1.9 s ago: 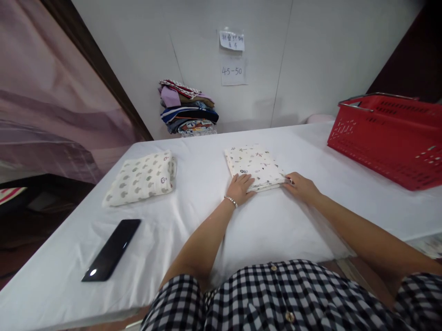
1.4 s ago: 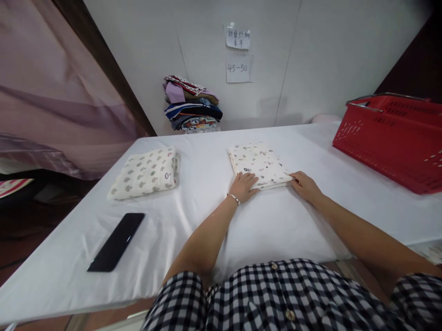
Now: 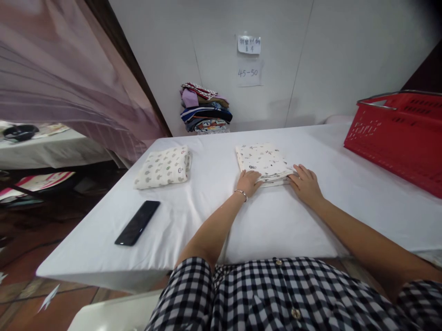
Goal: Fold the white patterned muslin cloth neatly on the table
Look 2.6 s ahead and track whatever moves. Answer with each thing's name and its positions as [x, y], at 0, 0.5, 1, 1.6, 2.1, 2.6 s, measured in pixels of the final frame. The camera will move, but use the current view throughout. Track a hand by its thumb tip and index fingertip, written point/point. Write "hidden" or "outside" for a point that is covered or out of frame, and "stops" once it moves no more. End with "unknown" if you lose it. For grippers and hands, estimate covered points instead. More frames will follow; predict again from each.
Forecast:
left hand: [261, 182]/[261, 175] [261, 182]/[261, 176] [262, 186]/[262, 177] [264, 187]/[264, 181] [250, 179]/[248, 175] [251, 179]/[243, 172]
right hand: [291, 181]/[287, 179] [291, 179]/[287, 182] [292, 184]/[288, 187] [279, 189]/[273, 179] [267, 167]/[264, 163] [255, 161]/[254, 156]

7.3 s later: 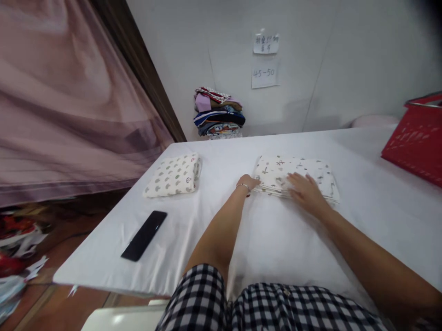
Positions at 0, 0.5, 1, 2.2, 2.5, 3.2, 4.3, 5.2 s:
white muslin cloth with small colorful prints: [295, 178] [292, 179] [285, 181] stops
left hand: [260, 183]/[253, 184] [257, 181]/[255, 183] [251, 184]/[244, 182] [252, 180]/[246, 181] [252, 180]/[247, 182] [253, 183]/[246, 181] stops
right hand: [293, 188]/[288, 177] [322, 184]/[334, 176] [332, 184]/[333, 188] [322, 196]/[332, 203] [321, 197]/[332, 203] [324, 201]/[336, 206] [323, 190]/[331, 191] [317, 200]/[328, 206]

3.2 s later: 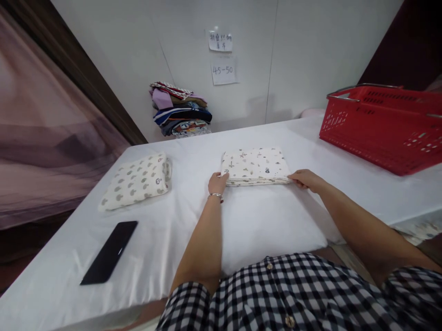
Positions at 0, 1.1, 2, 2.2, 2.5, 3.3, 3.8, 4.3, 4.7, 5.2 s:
right hand: [286, 177]/[294, 180] [284, 168]/[290, 168] [281, 178]/[289, 181] [282, 177]/[290, 180] [284, 172]/[292, 175] [284, 172]/[286, 173] [282, 179]/[288, 179] [283, 174]/[285, 173] [285, 174]/[289, 173] [284, 177]/[288, 173]

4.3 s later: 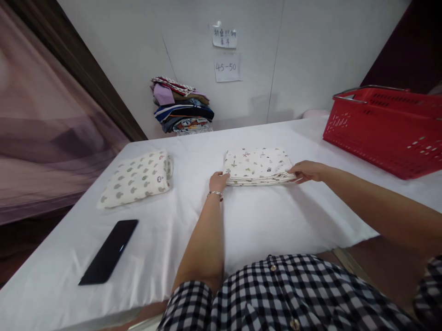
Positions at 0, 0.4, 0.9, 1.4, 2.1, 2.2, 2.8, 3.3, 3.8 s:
left hand: [229, 174]/[224, 174] [229, 176]/[224, 173] [229, 177]/[224, 173] [239, 177]/[237, 173] [234, 184]/[238, 182] [234, 185]/[238, 182] [240, 176]/[239, 177] [248, 176]/[242, 168] [247, 161]/[238, 155]
right hand: [287, 174]/[289, 174] [288, 175]/[293, 174] [288, 178]/[291, 174] [288, 180]/[283, 178] [286, 185]/[282, 185] [284, 183]/[279, 182] [275, 183]/[268, 182] [268, 171]/[265, 165] [268, 172]/[265, 165]

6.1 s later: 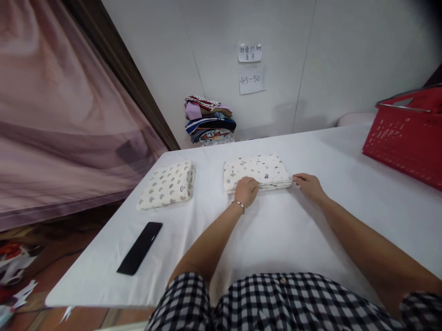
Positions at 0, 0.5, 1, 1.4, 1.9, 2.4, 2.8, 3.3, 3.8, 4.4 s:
left hand: [259, 186]/[261, 185] [285, 180]/[283, 181] [286, 181]/[284, 181] [285, 178]/[285, 181] [287, 182]/[286, 181] [288, 179]/[288, 181] [288, 182]/[287, 180] [287, 179]/[286, 178] [288, 184]/[288, 180] [284, 177]/[286, 175]

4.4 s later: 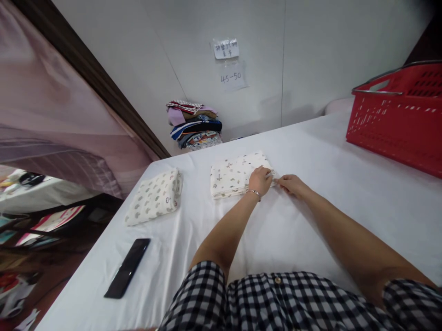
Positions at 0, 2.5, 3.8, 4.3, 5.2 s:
left hand: [270, 176]/[271, 174] [214, 196]/[214, 191] [231, 189]/[228, 182] [232, 191]/[227, 184] unknown
right hand: [274, 181]/[280, 185] [275, 182]/[278, 177] [254, 176]/[252, 170] [253, 169]/[257, 163] [238, 161]/[242, 152]

